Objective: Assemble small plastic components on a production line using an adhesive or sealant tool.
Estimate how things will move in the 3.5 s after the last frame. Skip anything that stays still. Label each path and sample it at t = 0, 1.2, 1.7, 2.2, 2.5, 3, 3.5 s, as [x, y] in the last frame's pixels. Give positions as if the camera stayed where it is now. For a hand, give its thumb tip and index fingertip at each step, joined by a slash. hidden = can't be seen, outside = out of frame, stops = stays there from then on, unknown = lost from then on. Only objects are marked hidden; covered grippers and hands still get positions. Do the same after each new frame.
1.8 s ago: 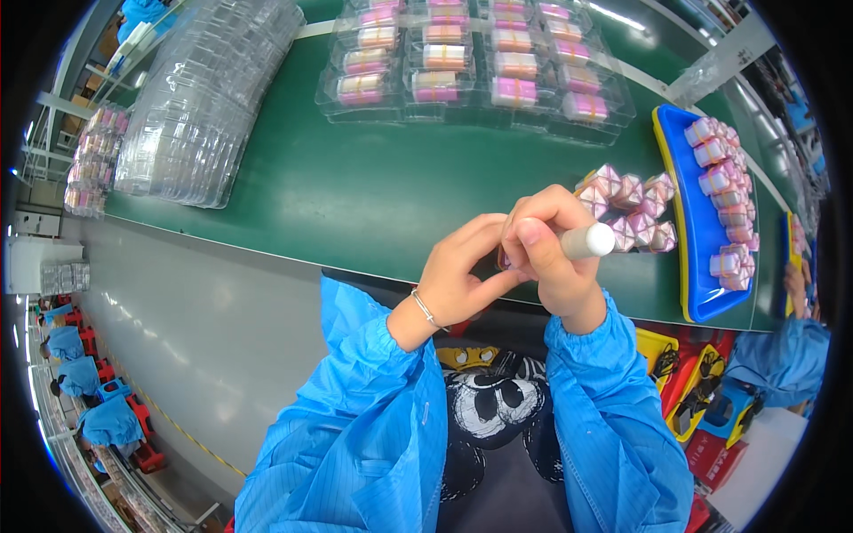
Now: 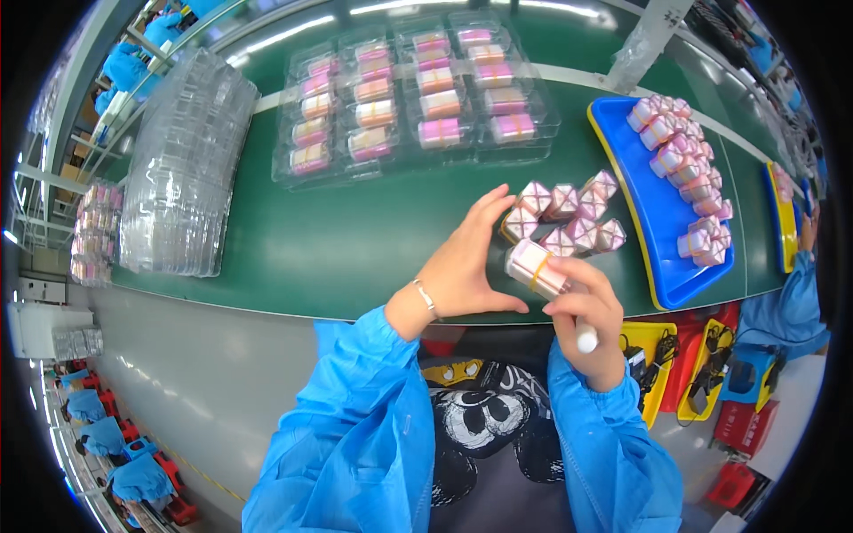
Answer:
white-handled applicator tool: [585, 334] [656, 267] [655, 264] [663, 264] [663, 266] [661, 270] [643, 264]
banded bundle of pink-white prisms: [536, 268] [627, 231] [627, 230] [633, 233] [633, 236] [628, 238] [610, 250]
banded bundle of pink-white prisms: [520, 224] [511, 83] [512, 110] stops
banded bundle of pink-white prisms: [534, 199] [506, 45] [502, 68] [504, 78] stops
left hand: [518, 310]/[512, 200] [507, 99]/[518, 50] [558, 105]/[535, 64] [507, 96]/[507, 61] [500, 48]/[486, 32] [530, 123]/[536, 93] [569, 288]/[589, 232]
right hand: [552, 304]/[547, 302] [625, 245]/[646, 217] [624, 243]/[645, 217] [634, 246]/[653, 220] [632, 248]/[650, 221] [630, 251]/[647, 226] [609, 249]/[624, 222]

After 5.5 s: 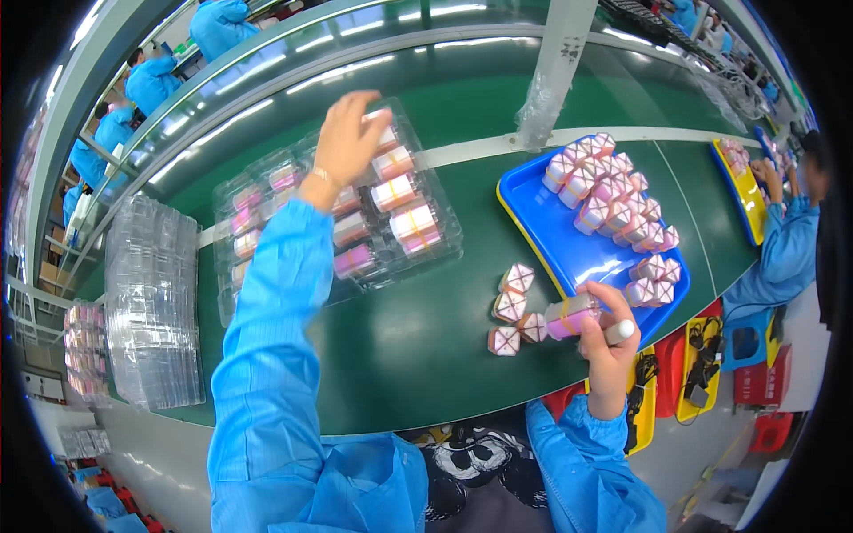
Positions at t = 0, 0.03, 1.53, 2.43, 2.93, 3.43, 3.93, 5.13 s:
white-handled applicator tool: [614, 333] [620, 333] [603, 346] [563, 343] [542, 337] [410, 237] [463, 247] [423, 279]
banded bundle of pink-white prisms: [572, 317] [577, 318] [556, 335] [562, 332] [527, 337] [369, 215] [424, 234] [381, 274]
banded bundle of pink-white prisms: [517, 280] [517, 280] [517, 280] [530, 276] [489, 291] [283, 188] [336, 150] [324, 142]
banded bundle of pink-white prisms: [509, 305] [509, 305] [509, 305] [520, 300] [483, 319] [275, 213] [339, 169] [328, 163]
banded bundle of pink-white prisms: [504, 341] [504, 341] [504, 341] [514, 335] [480, 354] [339, 217] [391, 196] [333, 188]
banded bundle of pink-white prisms: [533, 328] [533, 328] [533, 328] [543, 320] [508, 329] [353, 219] [417, 201] [369, 244]
left hand: [387, 118]/[376, 97] [393, 134]/[382, 111] [375, 152]/[374, 143] [528, 361]/[531, 274] [499, 350]/[497, 304] [316, 225]/[293, 184] [332, 180]/[338, 145] [403, 302]/[370, 221]
right hand: [579, 321]/[586, 287] [583, 320]/[590, 288] [567, 337]/[573, 304] [557, 346]/[565, 309] [505, 348]/[510, 313] [356, 236]/[363, 207] [429, 214]/[428, 192] [388, 246]/[389, 231]

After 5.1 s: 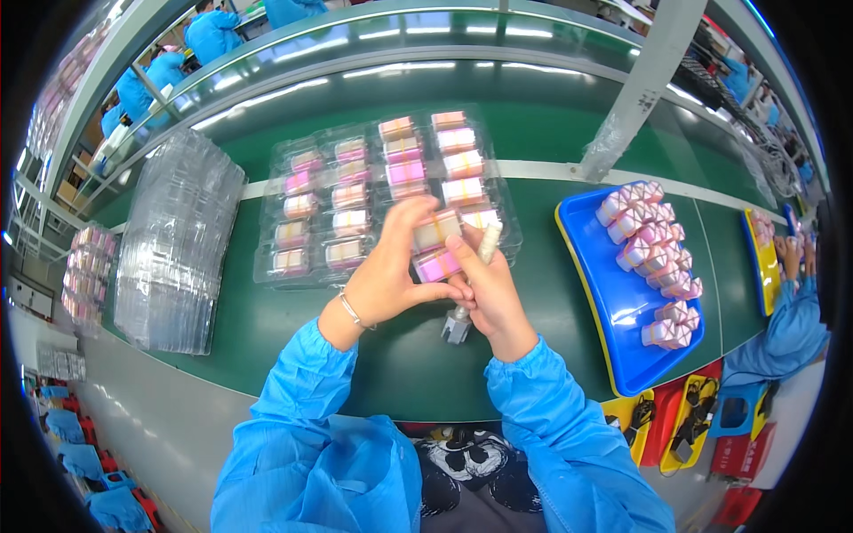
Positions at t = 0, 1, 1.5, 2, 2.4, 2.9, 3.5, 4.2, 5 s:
white-handled applicator tool: [475, 277] [480, 266] [479, 263] [447, 282] [430, 292] [467, 276] [456, 282] [462, 285] [415, 346]
banded bundle of pink-white prisms: [437, 264] [410, 199] [410, 206] [401, 203] stops
banded bundle of pink-white prisms: [396, 128] [396, 128] [396, 128] [396, 128] [383, 117] [398, 286] [385, 337] [381, 349] [431, 343]
banded bundle of pink-white prisms: [435, 232] [415, 232] [416, 232] [410, 237] stops
left hand: [454, 294]/[442, 210] [420, 223]/[410, 175] [419, 232]/[420, 202] [372, 139]/[379, 123] [379, 122]/[374, 106] [374, 289]/[400, 272] [377, 324]/[389, 319] [371, 363]/[385, 323] [447, 348]/[424, 333]
right hand: [453, 238]/[448, 225] [461, 238]/[448, 237] [457, 244]/[446, 242] [422, 276]/[425, 263] [413, 285]/[414, 271] [443, 250]/[433, 253] [427, 260]/[417, 265] [437, 258]/[447, 290] [386, 324]/[409, 346]

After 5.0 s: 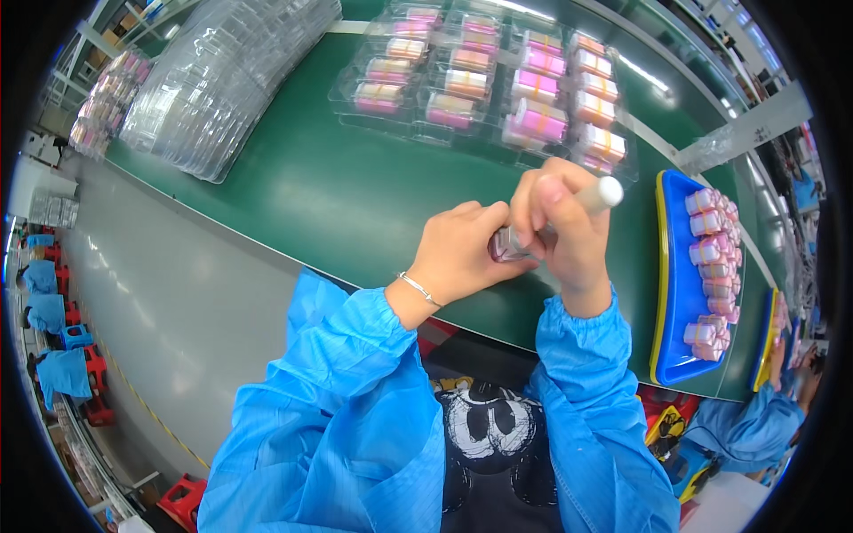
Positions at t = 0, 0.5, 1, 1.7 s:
white-handled applicator tool: [557, 219] [546, 223] [593, 218] [501, 203]
banded bundle of pink-white prisms: [504, 245] [493, 251] [501, 244] [525, 15]
left hand: [523, 257]/[507, 229] [523, 260]/[504, 246] [518, 265]/[517, 223] [536, 28]/[530, 13]
right hand: [540, 176]/[541, 219] [509, 193]/[532, 238] [631, 182]/[602, 213] [460, 204]/[474, 188]

